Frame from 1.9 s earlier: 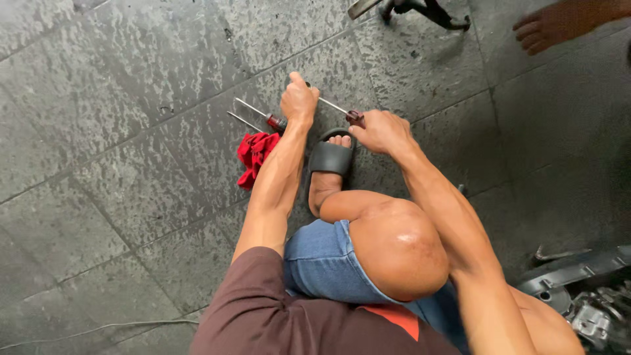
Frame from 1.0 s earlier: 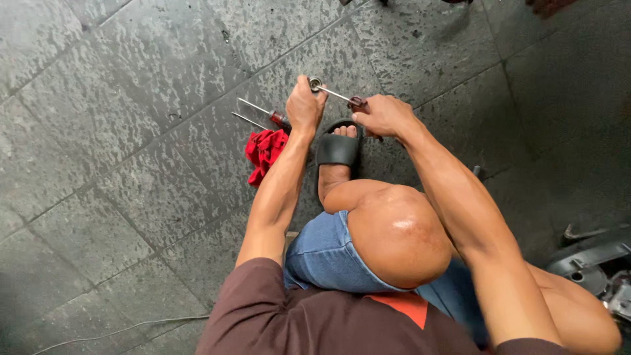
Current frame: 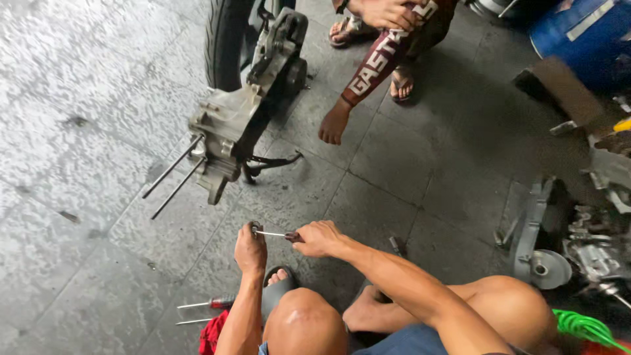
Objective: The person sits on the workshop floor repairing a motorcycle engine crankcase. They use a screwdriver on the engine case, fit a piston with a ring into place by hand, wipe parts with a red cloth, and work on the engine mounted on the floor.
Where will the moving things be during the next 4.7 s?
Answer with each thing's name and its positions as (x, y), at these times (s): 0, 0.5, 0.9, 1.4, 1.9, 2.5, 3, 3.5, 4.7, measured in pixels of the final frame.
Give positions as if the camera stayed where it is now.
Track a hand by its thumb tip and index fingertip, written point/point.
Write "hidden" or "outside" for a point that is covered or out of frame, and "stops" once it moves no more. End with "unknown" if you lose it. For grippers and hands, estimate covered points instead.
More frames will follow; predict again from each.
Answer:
red air blow gun with green coiled hose: (293, 237) (286, 238) (293, 244) (292, 245) (289, 246) (288, 247) (290, 255) (289, 254) (372, 236)
metal coil spring: (255, 229) (230, 233) (230, 245) (243, 239) (239, 243) (222, 246) (222, 246) (229, 243) hidden
left hand: (260, 228)/(252, 225) (238, 230)/(229, 225) (222, 236)/(227, 234) (229, 231)/(240, 233) (232, 234)/(241, 236) (209, 236)/(220, 245) (208, 241)/(223, 242) (216, 236)/(226, 239) (226, 273)/(222, 277)
right hand: (297, 249)/(302, 243) (284, 248)/(292, 243) (292, 254)/(298, 249) (287, 255)/(290, 247) (285, 259)/(288, 251) (286, 261)/(289, 253) (290, 265)/(292, 259) (291, 268)/(293, 261) (369, 244)/(368, 237)

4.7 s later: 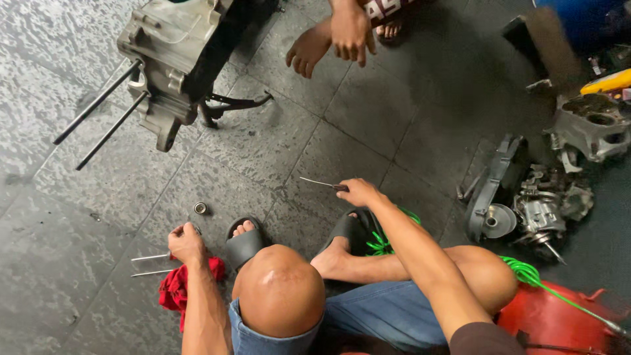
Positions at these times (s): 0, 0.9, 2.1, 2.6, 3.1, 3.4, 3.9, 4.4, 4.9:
red air blow gun with green coiled hose: (341, 188) (278, 219) (293, 186) (366, 152) (366, 152) (366, 152) (366, 152) (366, 152) hidden
round metal cup: (200, 208) (197, 203) (189, 213) (209, 202) (228, 159) (226, 166) (328, 127) (330, 140) (363, 170)
metal coil spring: hidden hidden hidden hidden hidden hidden hidden (341, 170) (393, 174)
left hand: (185, 220)/(181, 223) (203, 206)/(198, 216) (186, 208)/(184, 218) (210, 198)/(210, 207) (229, 160)/(227, 166) (227, 166)/(227, 174) (329, 130)/(312, 137) (334, 142)/(319, 151) (366, 175)/(352, 174)
right hand: (337, 196)/(337, 188) (284, 230)/(282, 220) (291, 193)/(292, 187) (330, 167)/(338, 151) (265, 189)/(261, 178) (279, 162)/(268, 150) (311, 173)/(316, 149) (334, 179)/(340, 161) (398, 185)/(396, 165)

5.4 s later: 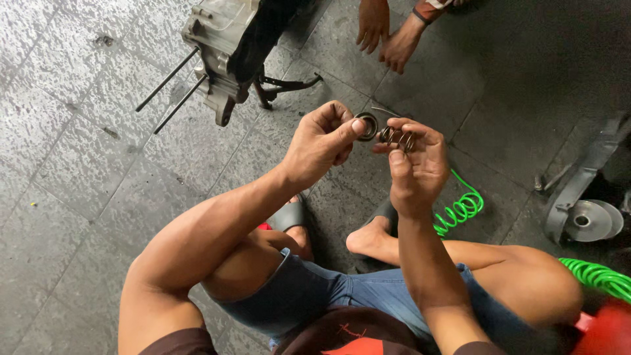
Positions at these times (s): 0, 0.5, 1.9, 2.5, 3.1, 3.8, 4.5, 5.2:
round metal cup: (365, 126) (369, 134) (344, 113) (367, 166) (348, 113) (359, 119) (361, 139) (361, 145)
metal coil spring: (397, 138) (393, 145) (336, 118) hidden hidden (357, 127) (361, 133) (360, 137)
small metal gear shaft: hidden hidden hidden hidden (337, 143) (385, 147) (397, 135) (378, 144)
left hand: (358, 122)/(350, 129) (360, 128)/(352, 136) (350, 117)/(345, 99) (374, 189)/(389, 116) (333, 101)/(346, 84) (350, 108)/(371, 98) (377, 149)/(375, 131) (370, 154)/(367, 128)
right hand: (396, 150)/(408, 126) (389, 157)/(405, 133) (518, 155)/(459, 89) (482, 165)/(435, 96) (372, 151)/(388, 117) (388, 154)/(393, 140) (419, 126)/(399, 128) (377, 157)/(383, 133)

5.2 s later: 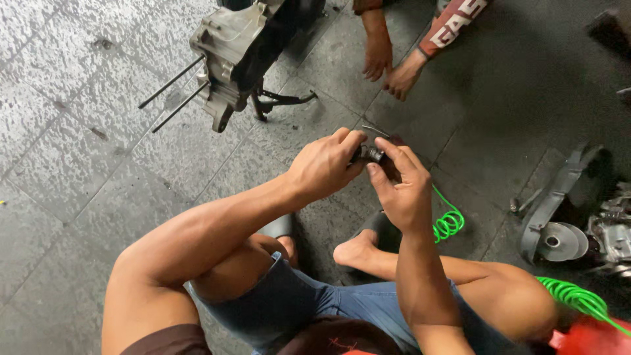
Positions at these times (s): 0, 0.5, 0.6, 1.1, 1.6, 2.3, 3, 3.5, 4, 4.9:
red cloth: hidden hidden hidden hidden hidden (237, 245) (237, 245) (237, 245) (237, 245) (230, 258)
round metal cup: (356, 154) (354, 148) (357, 149) (362, 153) (365, 159) (368, 163) (345, 161) (241, 168) (204, 206) (205, 207)
metal coil spring: (356, 146) (356, 149) (359, 150) (366, 154) (368, 160) hidden hidden hidden hidden hidden
small metal gear shaft: (372, 154) (403, 163) (419, 167) (419, 175) (405, 174) (378, 170) hidden hidden hidden hidden
left hand: (364, 163)/(363, 139) (362, 168)/(371, 129) (364, 172)/(377, 133) (368, 174)/(378, 133) (371, 180)/(380, 142) (358, 184)/(369, 144) (345, 171)/(344, 156) (260, 174)/(244, 166) (218, 199)/(202, 203) (232, 270)/(206, 262)
right hand: (371, 165)/(377, 143) (396, 173)/(409, 157) (414, 181)/(429, 159) (411, 186)/(430, 168) (398, 186)/(413, 162) (368, 180)/(383, 155) (344, 190)/(361, 161) (375, 170)/(381, 152) (371, 168)/(374, 154) (372, 178)/(372, 172)

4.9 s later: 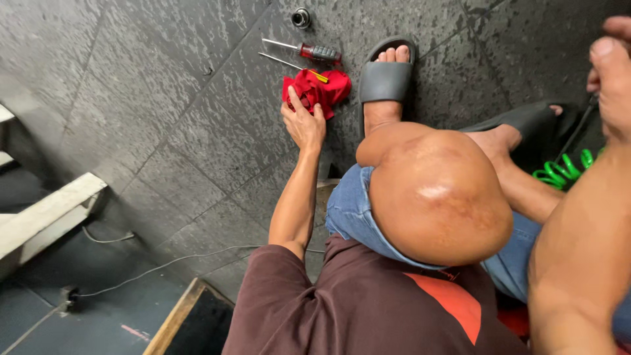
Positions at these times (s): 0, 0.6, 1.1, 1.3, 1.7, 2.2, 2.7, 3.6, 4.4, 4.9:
red cloth: (317, 92) (383, 44) outside outside (403, 33) (438, 47) (461, 20) (370, 84) (380, 101) (352, 116)
left hand: (317, 107)/(290, 90) (376, 55)/(359, 41) outside outside (370, 52)/(363, 58) (421, 62)/(404, 69) (431, 50)/(424, 35) (367, 78)/(366, 69) (368, 110)/(375, 94) (347, 107)/(354, 110)
right hand: (599, 55)/(605, 40) (394, 48)/(379, 41) (374, 15)/(374, 7) (376, 14)/outside (380, 60)/(391, 47) (405, 78)/(406, 66) (440, 38)/(441, 30) (388, 73)/(386, 66) (411, 76)/(403, 69) (351, 91)/(349, 86)

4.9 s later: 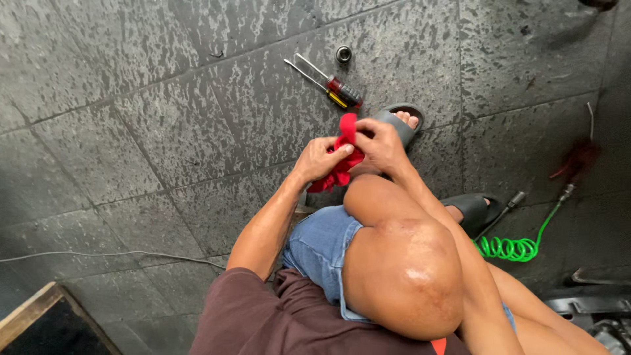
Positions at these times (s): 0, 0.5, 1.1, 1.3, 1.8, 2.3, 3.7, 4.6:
red cloth: (341, 156) (303, 160) (301, 149) (307, 148) (337, 143) (488, 131) (536, 326) (498, 125)
yellow and black screwdriver: (331, 95) (331, 95) (328, 95) (335, 113) (384, 98) outside outside (578, 84)
left hand: (345, 148)/(347, 151) (291, 152)/(304, 143) (287, 142)/(300, 135) (296, 134)/(306, 128) (335, 131)/(342, 132) (453, 140)/(456, 133) (565, 305)/(560, 286) (511, 76)/(502, 73)
right hand: (354, 135)/(352, 129) (328, 119)/(330, 101) (324, 119)/(330, 109) (331, 126)/(336, 120) (352, 110)/(348, 110) outside outside/(626, 324) (556, 73)/(538, 74)

